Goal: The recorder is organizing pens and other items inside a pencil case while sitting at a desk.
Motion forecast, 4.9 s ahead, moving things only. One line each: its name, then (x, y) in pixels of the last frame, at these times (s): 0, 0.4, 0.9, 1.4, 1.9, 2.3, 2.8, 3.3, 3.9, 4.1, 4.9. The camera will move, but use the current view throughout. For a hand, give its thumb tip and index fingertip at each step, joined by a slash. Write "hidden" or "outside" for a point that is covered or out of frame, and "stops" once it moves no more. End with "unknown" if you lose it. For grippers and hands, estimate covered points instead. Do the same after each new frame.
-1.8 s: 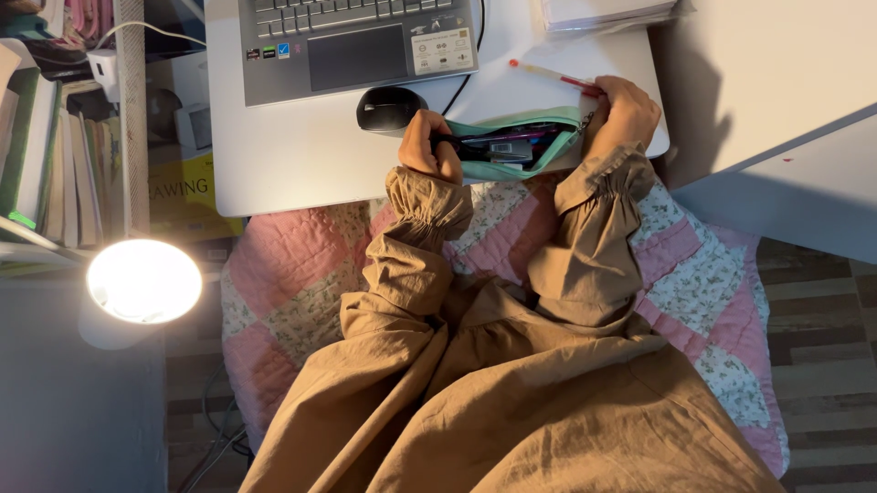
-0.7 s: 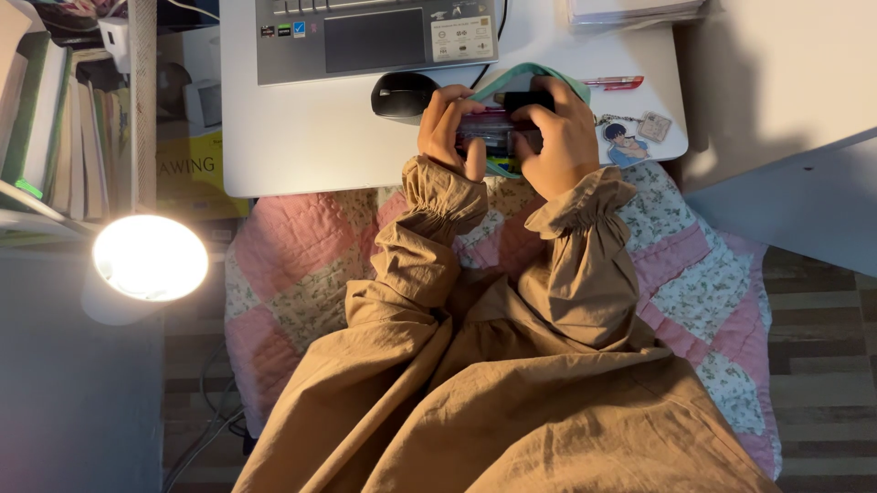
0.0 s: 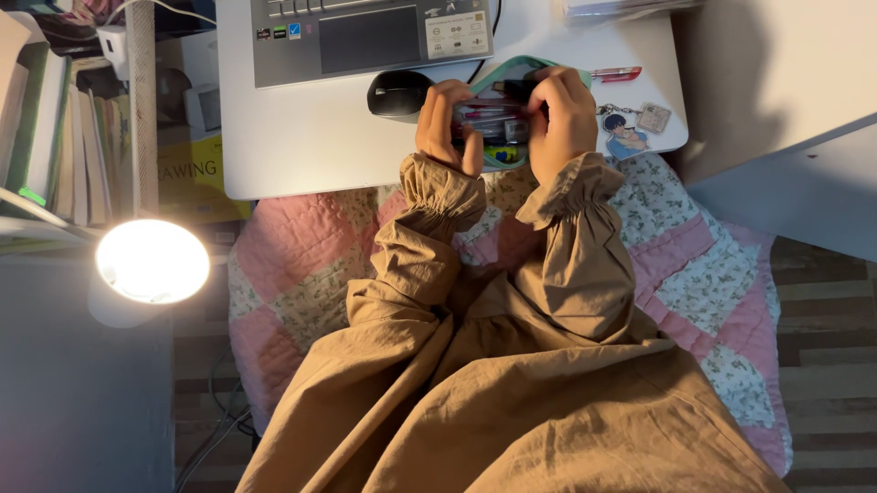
mint green pencil case: (515, 115) (516, 114) (516, 104) (518, 114) (528, 115) (529, 114) (529, 114) (528, 114) (529, 114) (528, 118) (530, 105)
clear pen with pink cap: hidden hidden hidden (583, 68) (654, 46) (617, 77) (610, 75) (597, 49) (588, 74) stops
left hand: (468, 132)/(471, 95) (465, 129)/(463, 103) (475, 129)/(479, 105) (487, 119)/(481, 113) (485, 123)/(483, 116) (484, 121)/(482, 115) (484, 123)/(483, 116) (485, 124)/(483, 116) (484, 126)/(480, 116) (484, 125)/(480, 117) (484, 137)/(484, 109)
right hand: (536, 109)/(538, 104) (529, 117)/(527, 114) (509, 130)/(512, 97) (568, 84)/(571, 72) (645, 80)/(658, 49) (633, 82)/(636, 75) (643, 72)/(655, 53) (639, 57)/(648, 53) (637, 67)/(626, 61) (629, 58)/(624, 43) (518, 138)/(503, 115)

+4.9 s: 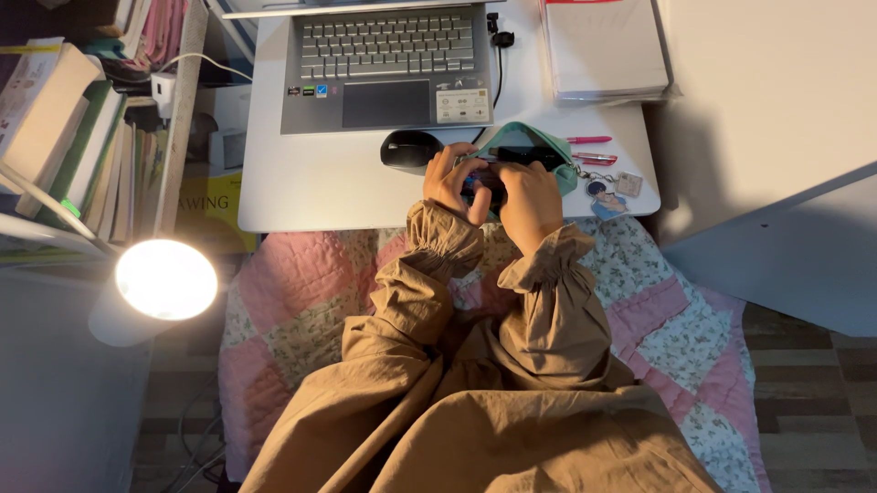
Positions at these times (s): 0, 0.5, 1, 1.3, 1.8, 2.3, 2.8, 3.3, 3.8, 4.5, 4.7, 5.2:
clear pen with pink cap: hidden hidden hidden hidden (494, 170) (642, 140) (596, 140) (583, 133) (576, 117) stops
left hand: (479, 189)/(480, 165) (479, 191)/(481, 166) (478, 187)/(480, 165) (476, 188)/(479, 164) (488, 176)/(479, 165) (494, 175)/(480, 170) (493, 174)/(483, 172) (494, 175)/(482, 172) (489, 172)/(483, 157) (472, 188)/(475, 152) (471, 188)/(474, 153) (465, 192)/(475, 154)
right hand: (507, 192)/(495, 173) (508, 192)/(496, 175) (501, 189)/(491, 175) (500, 185)/(493, 175) (493, 175)/(492, 164) (658, 146)/(671, 137) (619, 141)/(618, 136) (614, 152)/(640, 122) (594, 148)/(599, 127) (498, 196)/(479, 165) (497, 194)/(479, 166) (491, 195)/(476, 166)

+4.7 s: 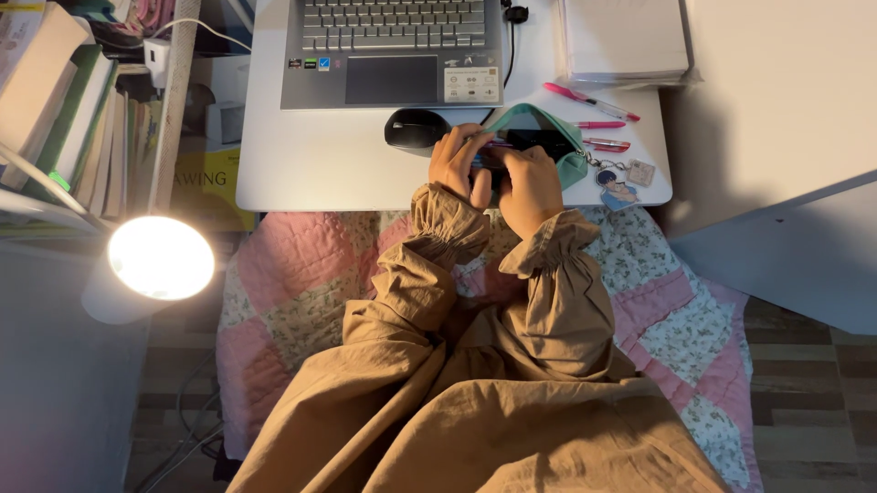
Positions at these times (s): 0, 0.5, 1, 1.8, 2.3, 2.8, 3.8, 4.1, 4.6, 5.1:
clear pen with blue cap: hidden hidden hidden hidden hidden hidden (632, 113) (607, 126) (576, 130) (594, 144)
left hand: (482, 172)/(486, 134) (475, 176)/(487, 136) (479, 175)/(488, 135) (480, 174)/(488, 135) (483, 174)/(489, 137) (483, 173)/(490, 137) (496, 157)/(489, 138) stops
right hand: (508, 179)/(490, 148) (502, 179)/(488, 148) (501, 174)/(491, 150) (500, 178)/(488, 161) (497, 178)/(489, 159) (501, 171)/(492, 151) (673, 133)/(683, 135) (652, 138)/(663, 125) (626, 144)/(648, 113) (614, 157)/(614, 146)

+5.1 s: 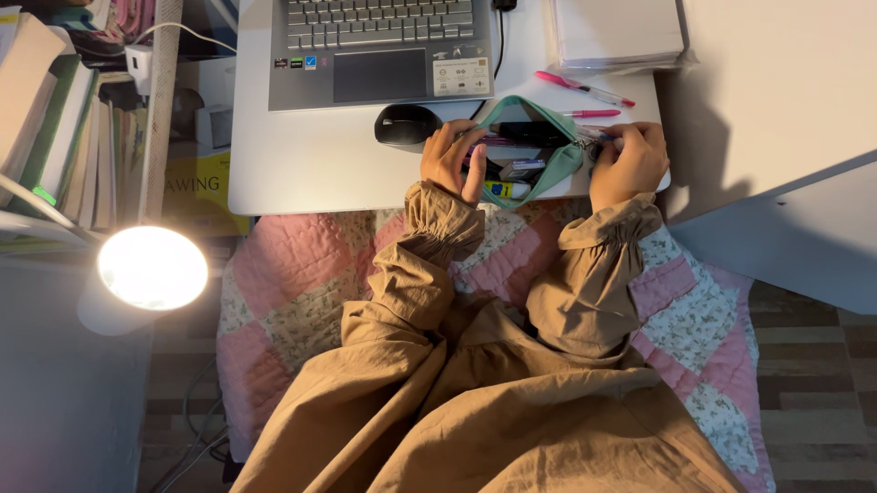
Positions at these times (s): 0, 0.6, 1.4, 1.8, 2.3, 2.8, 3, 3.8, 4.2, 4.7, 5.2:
clear pen with blue cap: (589, 131) (587, 99) (579, 105) stops
red and orange pen: hidden hidden hidden hidden hidden hidden hidden (528, 139) (615, 116) (595, 105) (579, 114)
left hand: (483, 147)/(482, 131) (484, 147)/(483, 132) (469, 169)/(479, 131) (473, 169)/(481, 131) (474, 168)/(478, 127) (469, 165)/(478, 122) stops
right hand: (610, 144)/(610, 133) (636, 128)/(650, 104) (513, 155)/(504, 138) (496, 165)/(487, 132) (486, 166)/(482, 134) (490, 167)/(490, 147) (492, 167)/(483, 145) (544, 129)/(558, 115) (655, 120)/(665, 109) (637, 123)/(646, 99) (638, 121)/(642, 101)

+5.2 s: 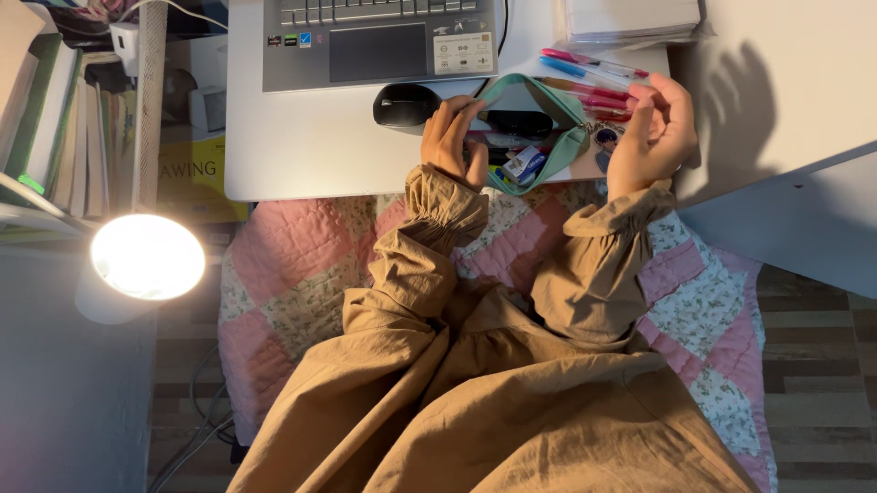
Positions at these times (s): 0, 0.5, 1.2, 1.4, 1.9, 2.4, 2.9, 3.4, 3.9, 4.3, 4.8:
blue and white eraser: (523, 164) (521, 167) (517, 174) (539, 167) (614, 109) (607, 117) stops
right hand: (648, 97)/(653, 76) (528, 170)/(517, 146) (531, 176)/(530, 151) (553, 167)/(551, 147) (629, 116)/(639, 104) (613, 106)/(617, 99) (538, 155)/(522, 136) (543, 162)/(525, 139) (537, 162)/(528, 145) (530, 169)/(520, 155) (519, 169)/(517, 155)

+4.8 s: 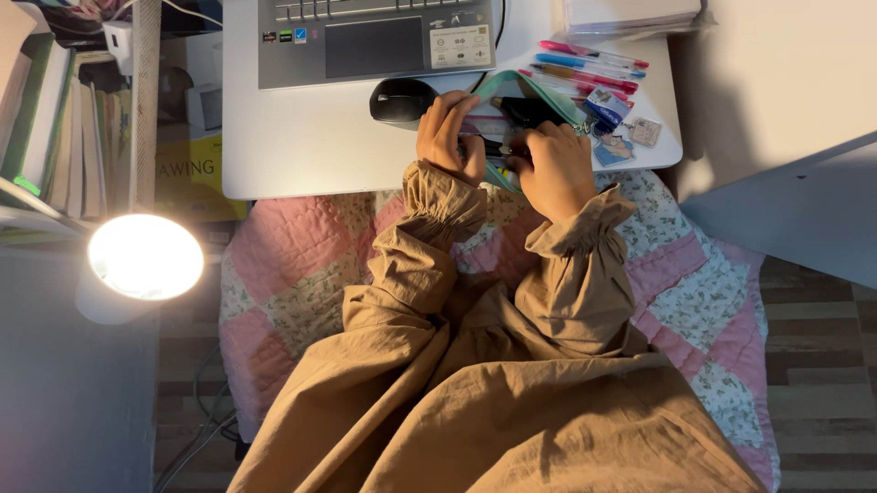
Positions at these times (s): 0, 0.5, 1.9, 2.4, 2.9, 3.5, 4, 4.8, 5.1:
clear pen with pink cap: hidden hidden (696, 53) (615, 79) (580, 81) stops
left hand: (466, 139)/(473, 99) (467, 138)/(474, 100) (468, 125)/(474, 103) (446, 136)/(464, 124) (449, 138)/(463, 121) (463, 147)/(475, 107) stops
right hand: (518, 163)/(516, 149) (524, 166)/(516, 157) (682, 88)/(687, 67) (635, 88)/(641, 85) (640, 91)/(674, 54) (515, 174)/(505, 169) (512, 169)/(509, 133) (516, 158)/(515, 135) (499, 157)/(498, 138)

